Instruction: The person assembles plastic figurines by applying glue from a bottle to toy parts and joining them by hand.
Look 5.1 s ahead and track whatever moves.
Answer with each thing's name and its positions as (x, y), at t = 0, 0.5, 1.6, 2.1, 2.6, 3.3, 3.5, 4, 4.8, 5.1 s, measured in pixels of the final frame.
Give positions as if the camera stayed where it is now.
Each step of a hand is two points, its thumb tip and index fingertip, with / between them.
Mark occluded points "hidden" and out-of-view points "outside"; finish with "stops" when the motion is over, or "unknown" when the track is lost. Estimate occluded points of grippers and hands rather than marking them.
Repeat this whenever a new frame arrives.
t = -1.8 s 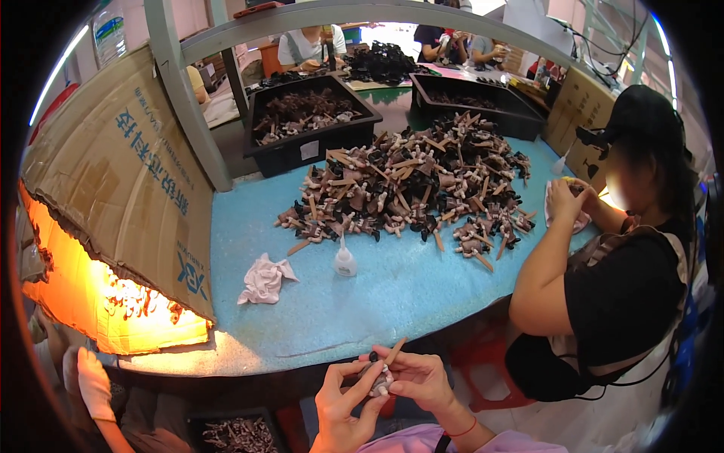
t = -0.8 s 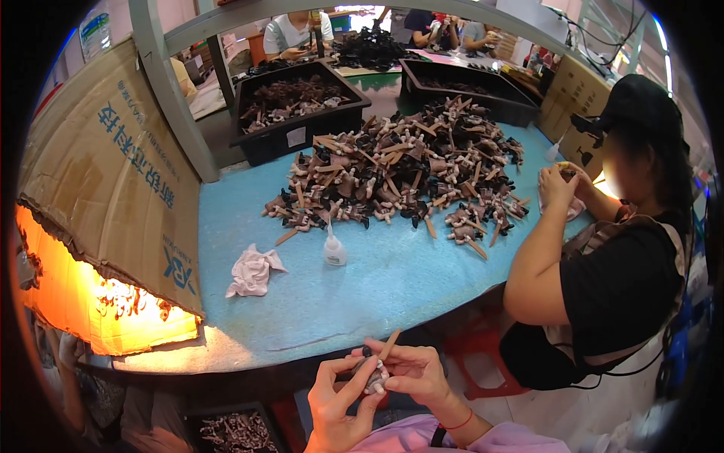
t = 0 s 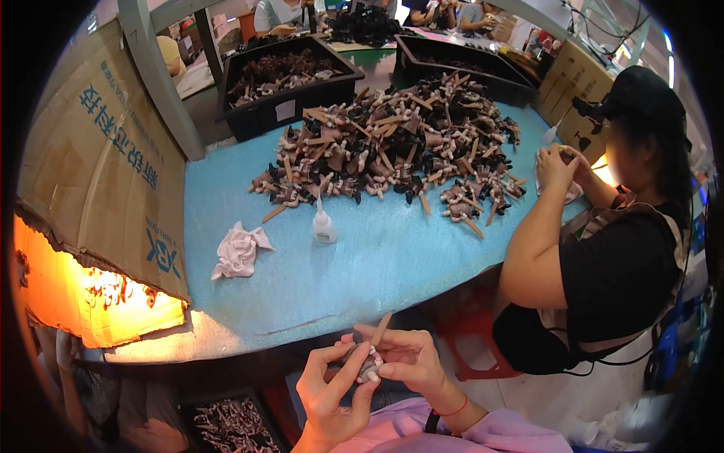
brown and grey figurine with sword: (368, 360) (376, 352) (349, 348) (351, 360) (355, 368) (353, 361) (348, 364) (338, 362) (351, 357) (351, 360)
left hand: (371, 378)/(365, 349) (376, 369)/(369, 337) (308, 345)/(349, 331) (307, 348)/(357, 344) (315, 352)/(358, 353) (345, 375)/(351, 349) (362, 381)/(342, 348) (353, 376)/(335, 351) (369, 374)/(341, 343) (364, 376)/(342, 344)
right hand: (378, 372)/(358, 328) (384, 364)/(363, 317) (357, 368)/(365, 338) (361, 386)/(371, 350) (361, 396)/(367, 355) (373, 369)/(373, 316) (366, 375)/(359, 306) (349, 377)/(340, 296) (358, 369)/(353, 287) (359, 371)/(359, 286)

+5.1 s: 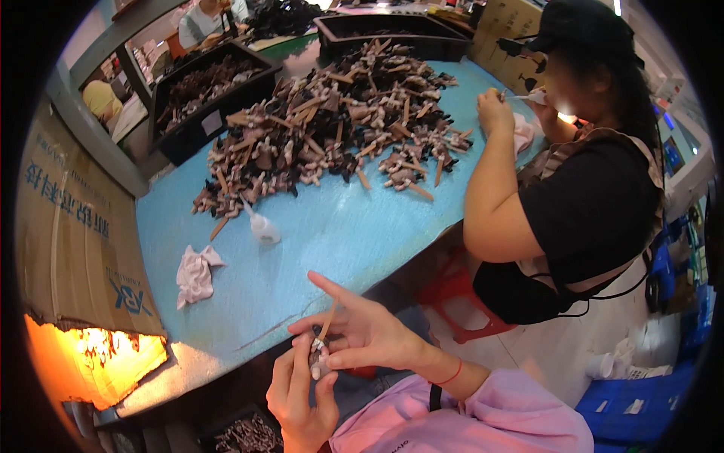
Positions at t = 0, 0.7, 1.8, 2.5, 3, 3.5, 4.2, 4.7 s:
brown and grey figurine with sword: (319, 357) (328, 353) (310, 360) (291, 367) (301, 275) hidden hidden hidden
left hand: (336, 370)/(306, 342) (338, 369)/(310, 339) (267, 352)/(311, 337) (265, 391)/(276, 340) (277, 376)/(272, 343) (318, 375)/(323, 355) (324, 372)/(331, 354) (324, 371)/(331, 354)
right hand: (329, 366)/(312, 277) (334, 366)/(325, 269) (322, 375)/(319, 346) (316, 355)/(297, 335) (319, 285)/(311, 255) (213, 49)/(218, 45) (298, 146)/(291, 132) (305, 157)/(302, 149)

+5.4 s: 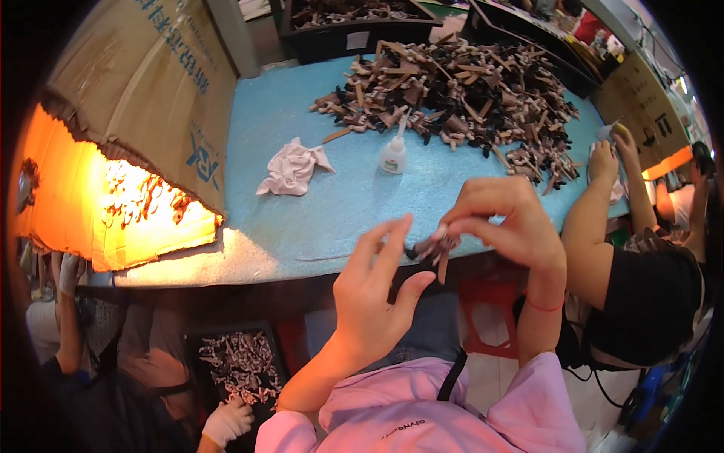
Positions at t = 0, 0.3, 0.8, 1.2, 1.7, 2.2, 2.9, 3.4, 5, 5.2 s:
brown and grey figurine with sword: (436, 245) (381, 277) (343, 283) (334, 285) (333, 289) (332, 290) (333, 291) (334, 292) (341, 303) (337, 303)
translucent glue bottle with long nozzle: (394, 155) (394, 155) (415, 168) (470, 272) (437, 333) (427, 336) (428, 341) (426, 342) (443, 344) (443, 345)
left hand: (413, 267)/(403, 226) (374, 283)/(384, 271) (338, 293)/(346, 276) (337, 295)/(323, 276) (335, 296)/(315, 282) (330, 297)/(316, 283) (331, 297)/(319, 283) (335, 297)/(317, 284) (338, 307)/(330, 294) (345, 307)/(327, 289)
right hand: (453, 224)/(444, 220) (433, 185)/(423, 166) (406, 177)/(410, 157) (460, 289)/(471, 262) (422, 347)/(441, 317) (412, 349)/(431, 318) (414, 353)/(431, 323) (414, 355)/(435, 324) (431, 367)/(451, 328) (433, 362)/(450, 327)

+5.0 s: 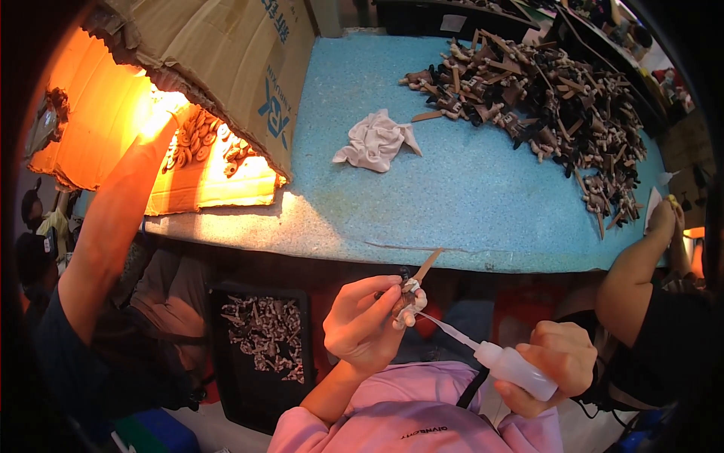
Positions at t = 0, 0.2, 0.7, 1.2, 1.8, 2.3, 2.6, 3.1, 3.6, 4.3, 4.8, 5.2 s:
brown and grey figurine with sword: (409, 300) (406, 299) (404, 298) (401, 300) (405, 300) (405, 300) (406, 298) (402, 298) (401, 300) (400, 297) (379, 192) (381, 190)
translucent glue bottle with long nozzle: (516, 369) (515, 369) (517, 362) (516, 367) (511, 367) (511, 374) (499, 374) (505, 371) (501, 374) (512, 366) (583, 290) (591, 292)
left hand: (405, 303)/(401, 289) (412, 304)/(400, 283) (411, 305)/(398, 284) (409, 308)/(392, 286) (407, 308)/(394, 287) (408, 307)/(394, 284) (410, 308)/(395, 283) (405, 307)/(393, 284) (408, 310)/(392, 286) (406, 307)/(390, 282) (382, 205)/(374, 185) (374, 217)/(355, 188)
right hand: (491, 386)/(523, 352) (494, 381)/(522, 351) (494, 379)/(526, 341) (490, 379)/(522, 346) (487, 379)/(519, 346) (487, 387)/(518, 356) (479, 387)/(509, 354) (485, 385)/(515, 352) (481, 384)/(509, 354) (487, 387)/(524, 349) (610, 299)/(576, 287) (615, 302)/(585, 293)

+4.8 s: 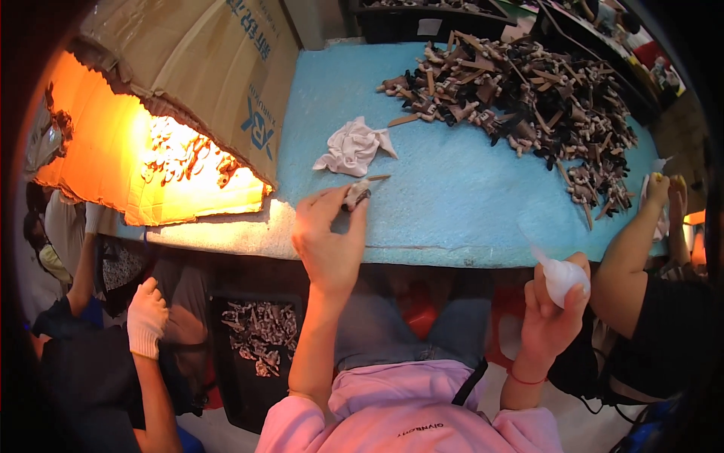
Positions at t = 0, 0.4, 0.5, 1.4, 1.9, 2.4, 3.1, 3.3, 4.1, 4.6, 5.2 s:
translucent glue bottle with long nozzle: (563, 280) (575, 282) (577, 286) (607, 312) (606, 307) (602, 307) (533, 367) (521, 366) (522, 368) (529, 370) (520, 374)
brown and grey figurine with sword: hidden hidden hidden (482, 114) (477, 171) (488, 199) (430, 285) (424, 286) (422, 292) (421, 306) (418, 309)
left hand: (362, 207)/(352, 188) (357, 219)/(337, 192) (352, 222)/(330, 194) (492, 144)/(491, 127) (462, 161)/(457, 147) (484, 206)/(471, 197) (426, 296)/(412, 287) (421, 298)/(406, 291) (417, 302)/(405, 293) (425, 314)/(397, 309) (426, 320)/(396, 315)
right hand: (591, 288)/(558, 278) (600, 291)/(570, 284) (601, 294)/(572, 287) (626, 322)/(600, 310) (626, 318)/(598, 303) (620, 318)/(594, 301) (507, 397)/(537, 354) (493, 376)/(527, 351) (492, 391)/(524, 355) (503, 383)/(533, 351) (499, 392)/(525, 357)

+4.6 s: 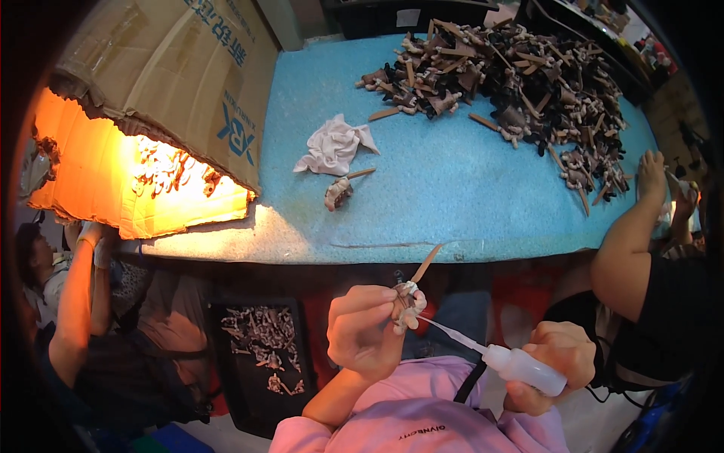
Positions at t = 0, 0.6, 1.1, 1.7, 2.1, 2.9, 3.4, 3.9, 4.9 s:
translucent glue bottle with long nozzle: (525, 369) (515, 374) (519, 369) (516, 380) (503, 378) (511, 369) (515, 364) (511, 175) (390, 144)
brown and grey figurine with sword: (407, 306) (404, 310) (402, 310) (402, 306) (402, 306) (398, 307) (395, 307) (332, 311) (240, 346)
right hand: (498, 383)/(529, 349) (494, 393)/(521, 356) (491, 382)/(523, 355) (492, 398)/(520, 362) (472, 389)/(505, 366) (490, 383)/(519, 351) (480, 395)/(514, 349) (495, 195)/(496, 176) (170, 119)/(179, 112)

